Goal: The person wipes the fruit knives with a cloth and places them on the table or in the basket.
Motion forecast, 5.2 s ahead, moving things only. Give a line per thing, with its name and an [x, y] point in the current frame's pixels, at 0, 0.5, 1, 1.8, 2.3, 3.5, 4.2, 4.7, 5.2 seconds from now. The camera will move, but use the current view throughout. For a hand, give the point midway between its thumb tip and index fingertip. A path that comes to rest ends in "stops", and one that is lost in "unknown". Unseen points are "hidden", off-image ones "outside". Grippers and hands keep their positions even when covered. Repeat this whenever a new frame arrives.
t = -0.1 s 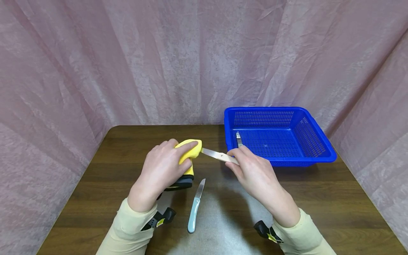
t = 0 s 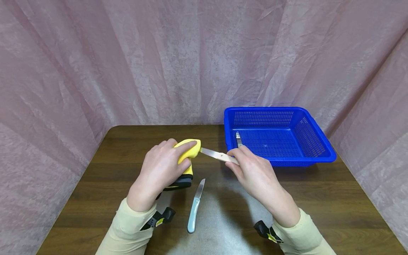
yellow and grey cloth: [184, 162] [182, 160] [179, 159] [183, 162] [182, 164] [178, 167] stops
fruit knife with pale pink handle: [221, 156] [221, 155] [223, 152] [246, 144] [255, 135] [254, 135] [253, 142] [250, 144] [250, 144]
left hand: [189, 151] [185, 149] [182, 148] [187, 152] [186, 154] [182, 156] [181, 159] stops
right hand: [225, 160] [226, 159] [228, 157] [251, 148] [260, 142] [257, 140] [255, 148] [252, 151] [252, 152]

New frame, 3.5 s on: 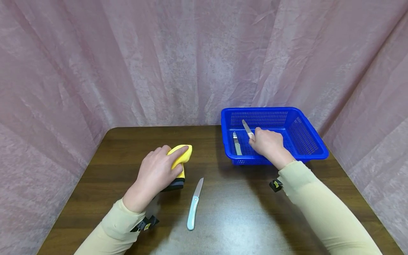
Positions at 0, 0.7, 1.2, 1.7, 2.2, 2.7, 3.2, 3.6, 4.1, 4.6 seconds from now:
fruit knife with pale pink handle: [250, 134] [249, 141] [247, 143] stops
right hand: [253, 140] [251, 147] [249, 150] [248, 151] [247, 151] [246, 151] [248, 146] [247, 139] [244, 134] [239, 143]

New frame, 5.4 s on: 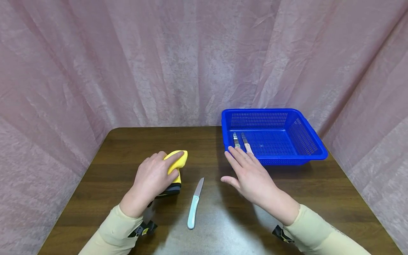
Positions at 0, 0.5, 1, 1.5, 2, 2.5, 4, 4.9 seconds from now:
fruit knife with light blue handle: [194, 201] [194, 201] [194, 201] [194, 201] [196, 198] [200, 197] [218, 188] [217, 187]
right hand: [222, 165] [209, 181] [196, 197] [187, 217] [187, 222] [193, 218] [216, 191] [219, 194]

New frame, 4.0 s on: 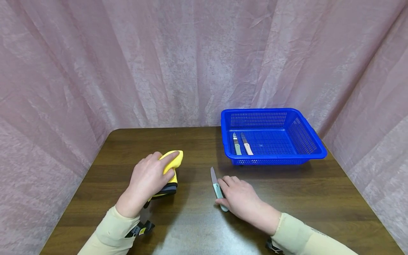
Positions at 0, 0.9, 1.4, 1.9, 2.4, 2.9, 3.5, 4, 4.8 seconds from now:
yellow and grey cloth: [169, 170] [169, 171] [170, 171] [170, 170] [173, 165] [179, 158] [188, 155] [200, 156] [201, 161]
fruit knife with light blue handle: [217, 188] [217, 187] [218, 188] [218, 186] [218, 179] [221, 164] [222, 150] stops
left hand: [173, 161] [173, 162] [173, 162] [174, 160] [176, 155] [181, 148] [191, 145] [204, 147] [206, 152]
right hand: [216, 191] [219, 193] [223, 191] [223, 188] [222, 180] [225, 166] [224, 153] [222, 151] [222, 151]

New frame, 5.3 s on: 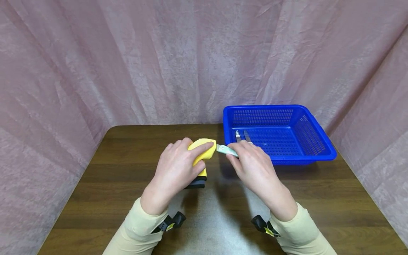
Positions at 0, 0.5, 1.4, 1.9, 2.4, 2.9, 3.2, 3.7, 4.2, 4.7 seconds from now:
yellow and grey cloth: [199, 161] [197, 161] [190, 158] [186, 157] [188, 156] [200, 162] [202, 164] [203, 166] [202, 166] [198, 164]
left hand: [204, 152] [202, 151] [195, 148] [190, 146] [192, 146] [204, 153] [207, 155] [208, 157] [207, 156] [203, 154]

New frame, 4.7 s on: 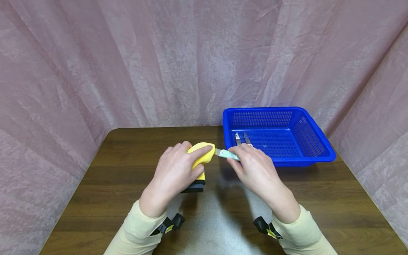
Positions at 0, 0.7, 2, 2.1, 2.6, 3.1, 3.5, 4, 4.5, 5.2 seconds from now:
yellow and grey cloth: [198, 166] [192, 163] [184, 159] [184, 159] [187, 158] [188, 159] [189, 159] [190, 160] [201, 164] [205, 168]
fruit knife with light blue handle: [224, 154] [225, 154] [226, 151] [227, 151] [229, 151] [230, 149] [231, 147] [231, 146] [227, 149] [226, 154]
left hand: [203, 156] [197, 152] [188, 148] [188, 148] [190, 148] [191, 148] [193, 149] [194, 150] [206, 154] [211, 159]
right hand: [226, 157] [226, 156] [228, 155] [229, 155] [231, 155] [233, 152] [231, 149] [232, 149] [230, 152] [226, 156]

